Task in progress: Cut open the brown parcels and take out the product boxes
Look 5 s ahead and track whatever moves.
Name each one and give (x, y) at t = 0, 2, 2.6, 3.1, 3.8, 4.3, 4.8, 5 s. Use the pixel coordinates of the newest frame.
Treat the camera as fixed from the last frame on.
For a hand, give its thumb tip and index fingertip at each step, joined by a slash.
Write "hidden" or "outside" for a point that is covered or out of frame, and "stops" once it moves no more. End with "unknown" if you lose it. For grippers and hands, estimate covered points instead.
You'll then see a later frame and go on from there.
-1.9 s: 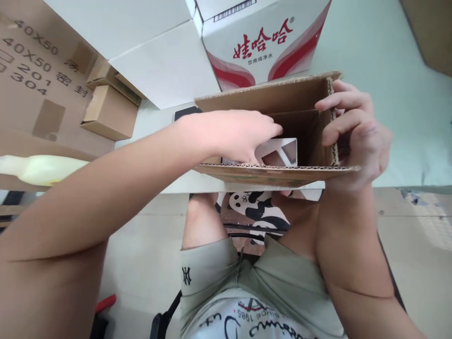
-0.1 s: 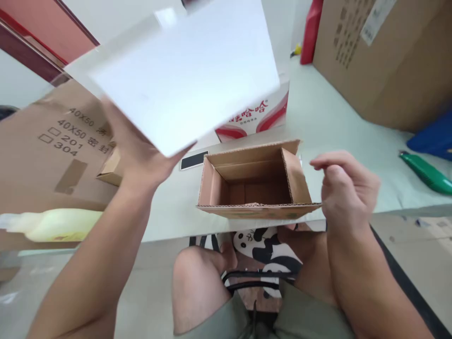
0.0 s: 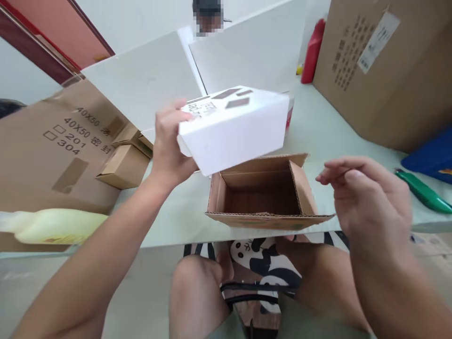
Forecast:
brown cardboard parcel with green print: (260, 193) (260, 193) (260, 201) (257, 195) (238, 211) (288, 214) (339, 131) (324, 120)
white product box: hidden (312, 138) (291, 126) (276, 117) stops
right hand: (335, 165)/(321, 163) (322, 141)/(339, 146) unknown

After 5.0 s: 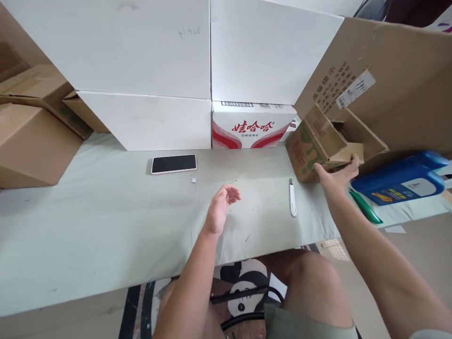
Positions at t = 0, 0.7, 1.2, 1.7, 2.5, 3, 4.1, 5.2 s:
brown cardboard parcel with green print: (325, 143) (302, 117) (297, 137) stops
plain brown cardboard parcel: (32, 144) (32, 144) (32, 144) (8, 155) outside outside (168, 233) (253, 199)
left hand: (226, 190)/(237, 193) (221, 189)/(232, 196) (183, 201)/(187, 208) (112, 216)/(120, 221) (48, 244)/(45, 247) (62, 233)/(56, 239) (169, 210)/(171, 200) (215, 197)/(206, 188)
right hand: (313, 165)/(351, 157) (286, 146)/(288, 141) (198, 176)/(198, 172) (7, 193)/outside (181, 210)/(175, 190) (75, 200)/(58, 182) (250, 222)/(239, 207) (296, 192)/(298, 178)

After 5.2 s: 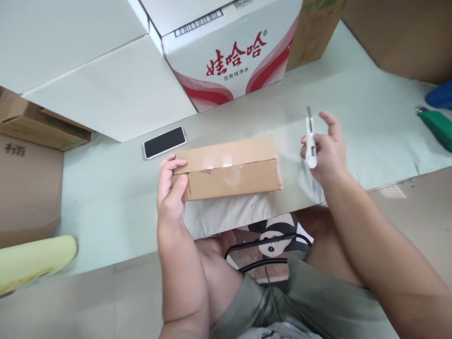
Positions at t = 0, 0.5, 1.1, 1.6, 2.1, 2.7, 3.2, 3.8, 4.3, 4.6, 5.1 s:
plain brown cardboard parcel: (227, 169) (235, 178) (230, 179) (230, 180) (233, 179) (234, 179) (231, 180) (228, 180) (228, 181) stops
white utility knife: (311, 139) (363, 143) (317, 184) (318, 185) (319, 183) (324, 162) (321, 166) (318, 170) stops
left hand: (186, 175)/(183, 165) (193, 182)/(197, 177) (209, 189)/(202, 182) (212, 189)/(212, 177) (210, 188)/(211, 177) (211, 187)/(213, 177) (229, 189)/(234, 177) (225, 191)/(225, 189) (227, 189)/(234, 176) (227, 189)/(234, 174) (226, 189)/(229, 172)
right hand: (309, 138)/(313, 117) (356, 127)/(347, 127) (283, 182)/(281, 179) (278, 185)/(278, 185) (275, 182)/(277, 184) (276, 170)/(274, 172) (279, 169)/(279, 172) (276, 173)/(275, 175) (276, 173)/(275, 175) (277, 173)/(276, 175) (280, 172)/(276, 175)

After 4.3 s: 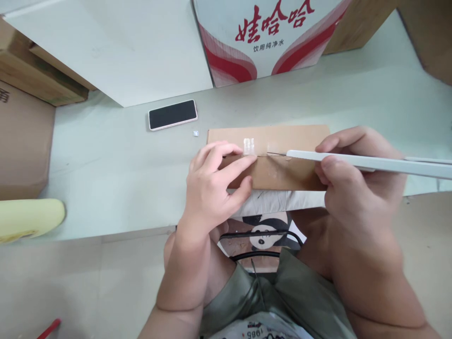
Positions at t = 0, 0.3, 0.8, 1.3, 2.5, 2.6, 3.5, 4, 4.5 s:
white utility knife: (367, 162) (366, 162) (369, 160) (369, 158) (379, 154) (378, 156) (373, 164) (372, 152) (375, 156)

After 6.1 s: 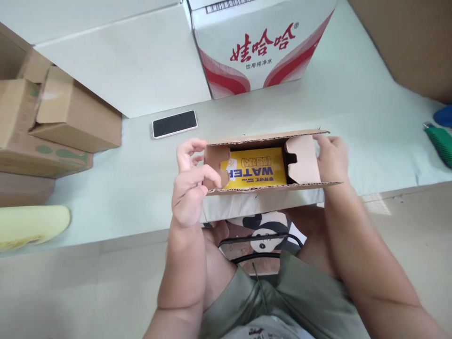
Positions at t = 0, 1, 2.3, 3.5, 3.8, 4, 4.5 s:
plain brown cardboard parcel: (263, 164) (275, 156) (268, 192) (271, 192) (271, 191) (269, 189) (268, 194)
yellow product box: (254, 168) (254, 168) (255, 179) (258, 180) (256, 181) (257, 183) (248, 192)
left hand: (204, 184)/(215, 189) (203, 174)/(208, 174) (219, 221)/(204, 219) (222, 225)/(207, 219) (222, 223)/(208, 216) (223, 221)/(207, 214) (221, 224)/(202, 212)
right hand: (311, 151)/(309, 144) (371, 158)/(324, 160) (285, 180)/(289, 169) (268, 191)/(272, 157) (269, 175)/(272, 157) (280, 172)/(275, 159) (308, 196)/(284, 169)

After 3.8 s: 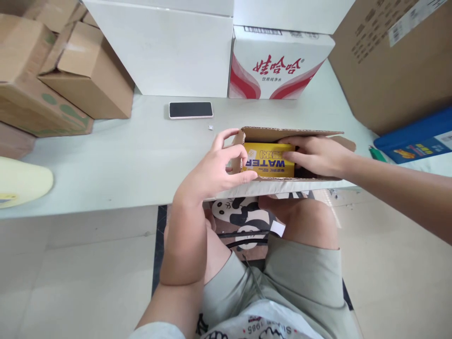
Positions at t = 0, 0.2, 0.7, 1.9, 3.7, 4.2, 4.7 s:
plain brown cardboard parcel: (291, 155) (290, 154) (289, 157) (278, 149) (274, 133) stops
yellow product box: (268, 160) (271, 159) (271, 159) (266, 144) (285, 92) (272, 31) (349, 19)
left hand: (255, 175)/(241, 172) (255, 174)/(241, 169) (254, 175)/(237, 167) (260, 164)/(245, 157) (235, 100)/(242, 88) outside/(257, 26) outside/(282, 8)
right hand: (282, 153)/(279, 145) (292, 149)/(283, 145) (316, 158)/(296, 147) (267, 149)/(287, 133) unknown

